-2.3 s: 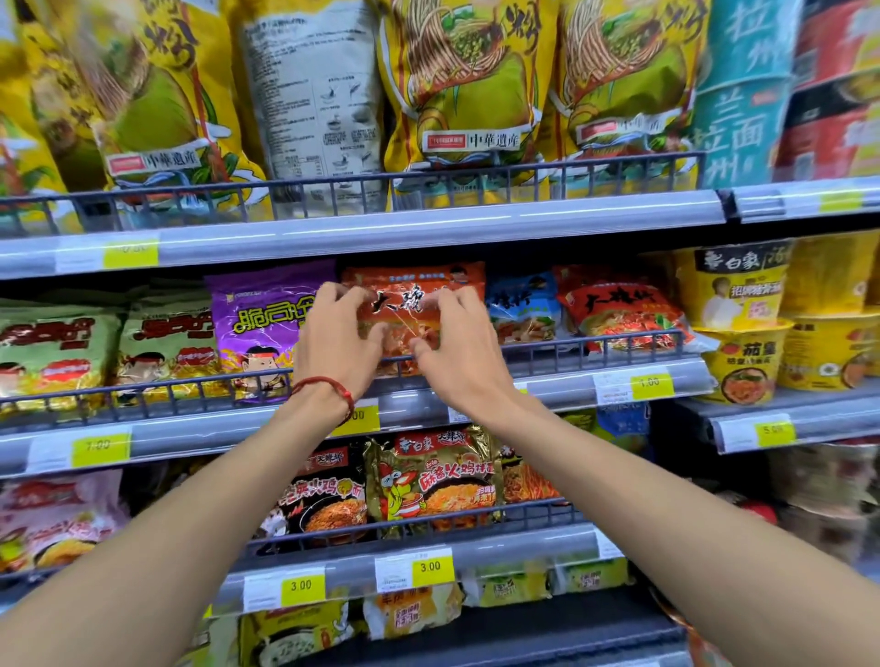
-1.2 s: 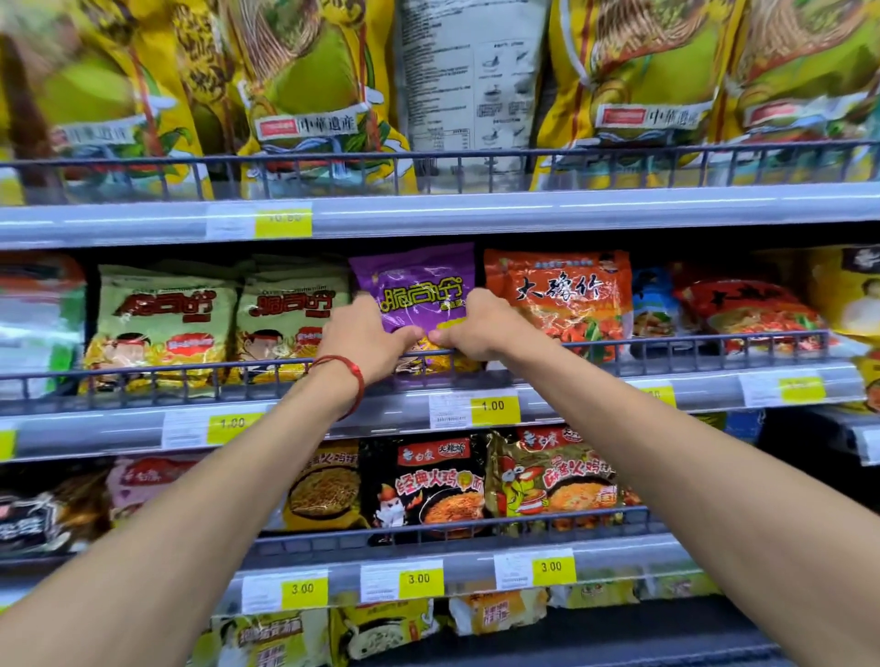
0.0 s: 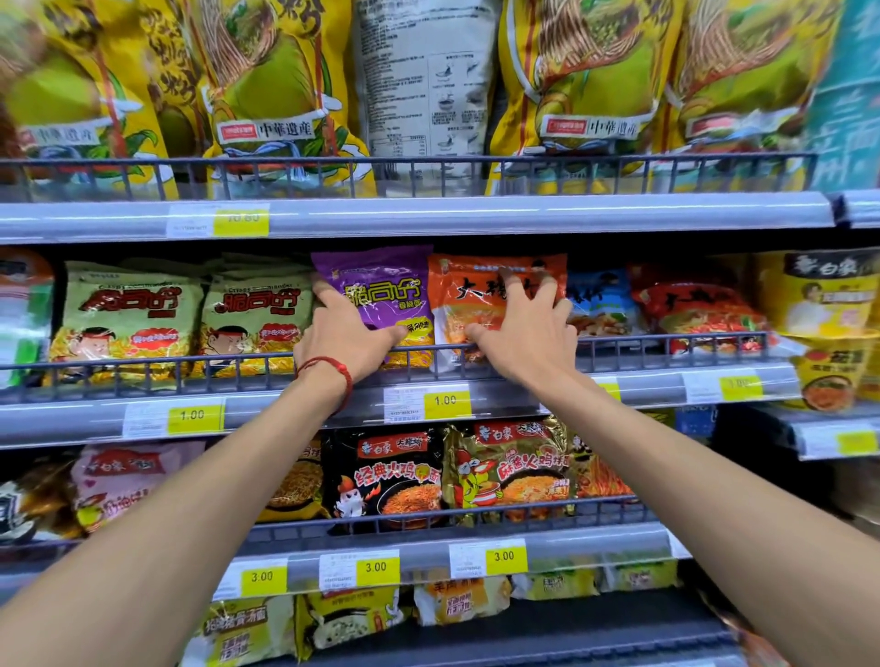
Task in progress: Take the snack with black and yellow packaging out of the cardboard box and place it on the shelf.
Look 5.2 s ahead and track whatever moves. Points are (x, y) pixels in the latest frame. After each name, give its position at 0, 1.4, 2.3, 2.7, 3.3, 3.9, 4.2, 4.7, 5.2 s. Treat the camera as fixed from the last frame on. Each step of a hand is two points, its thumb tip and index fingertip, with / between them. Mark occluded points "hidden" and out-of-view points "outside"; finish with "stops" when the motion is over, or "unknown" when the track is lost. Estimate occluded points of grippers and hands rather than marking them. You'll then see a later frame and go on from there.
light green snack packet: (256, 325) (256, 325) (256, 325) (256, 325) (256, 325) (256, 320) (261, 318) (265, 315) (267, 311)
left hand: (405, 323)/(312, 276) (370, 330)/(314, 270) (483, 322)/(459, 305) (481, 320)/(456, 297) (292, 321)/(293, 301) (207, 330)/(199, 326) (230, 336)/(217, 328) (250, 340)/(240, 337) (236, 338)/(227, 327)
right hand: (472, 323)/(511, 279) (466, 323)/(497, 291) (519, 310)/(554, 294) (537, 316)/(562, 296) (354, 329)/(349, 316) (252, 334)/(283, 333) (257, 339)/(302, 319) (276, 337)/(301, 319) (266, 339)/(316, 305)

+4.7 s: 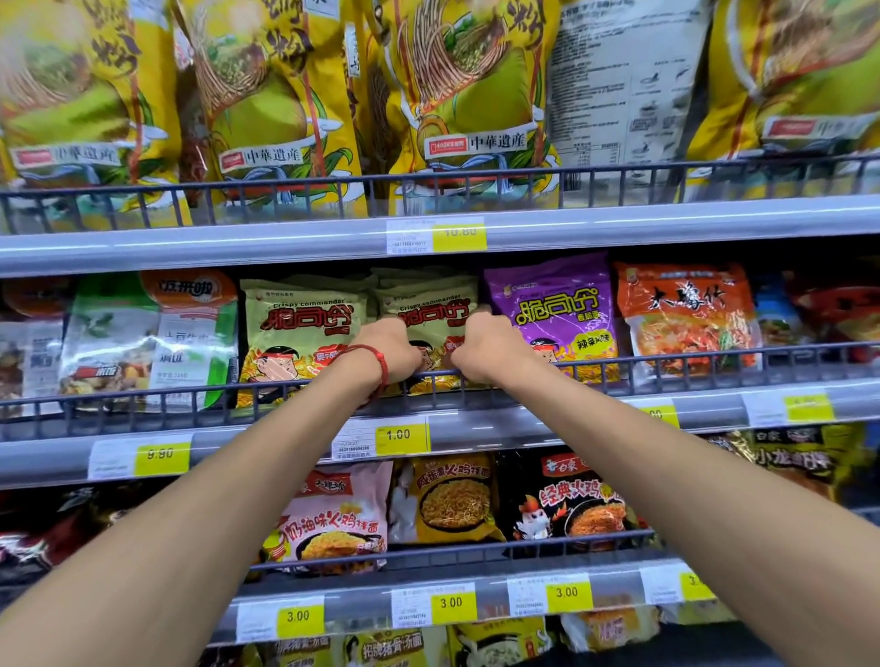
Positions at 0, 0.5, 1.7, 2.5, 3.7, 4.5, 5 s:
light green snack packet: (301, 341) (301, 341) (301, 341) (301, 341) (324, 338) stops
left hand: (423, 356)/(408, 353) (408, 355)/(395, 344) (412, 347)/(386, 322) (378, 331)/(386, 303) (297, 351)/(278, 348) (322, 364)/(305, 351) (316, 364)/(291, 341)
right hand: (458, 353)/(472, 334) (445, 356)/(483, 319) (475, 353)/(483, 326) (449, 337)/(442, 326) (307, 362)/(360, 358) (326, 366)/(365, 356) (324, 366)/(365, 345)

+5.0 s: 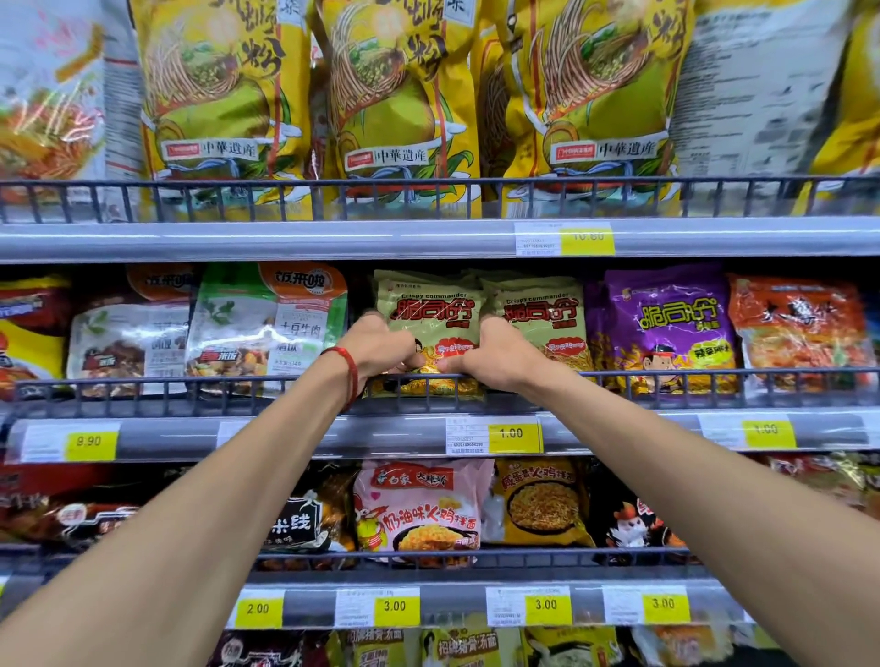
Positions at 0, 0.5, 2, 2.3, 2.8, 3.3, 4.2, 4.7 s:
left hand: (421, 360)/(390, 336) (405, 367)/(392, 341) (443, 370)/(436, 293) (443, 370)/(434, 289) (447, 345)/(431, 317) (432, 376)/(431, 355) outside outside
right hand: (432, 362)/(469, 344) (424, 359)/(467, 348) (524, 355)/(506, 293) (522, 353)/(508, 293) (513, 348)/(520, 328) (534, 390)/(522, 384) outside outside

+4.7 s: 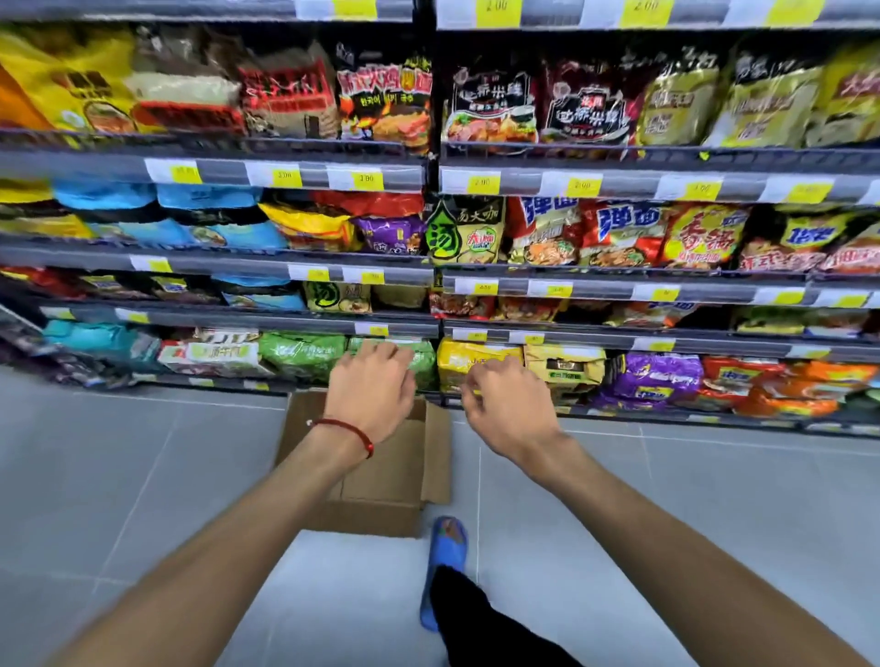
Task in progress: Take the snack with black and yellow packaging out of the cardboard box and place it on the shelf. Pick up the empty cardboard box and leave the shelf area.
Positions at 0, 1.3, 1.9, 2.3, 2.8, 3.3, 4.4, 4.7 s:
open cardboard box: (366, 465) (366, 465) (361, 457) (329, 474) (270, 516) (170, 540) outside outside
left hand: (409, 370)/(405, 362) (279, 457)/(279, 452) (281, 460)/(278, 429) (242, 468)/(221, 440) (127, 535)/(83, 519) outside outside outside
right hand: (468, 379)/(473, 381) (366, 465)/(374, 455) (411, 469)/(417, 436) (373, 461)/(383, 422) (309, 461)/(319, 413) (144, 452)/(142, 401) outside outside

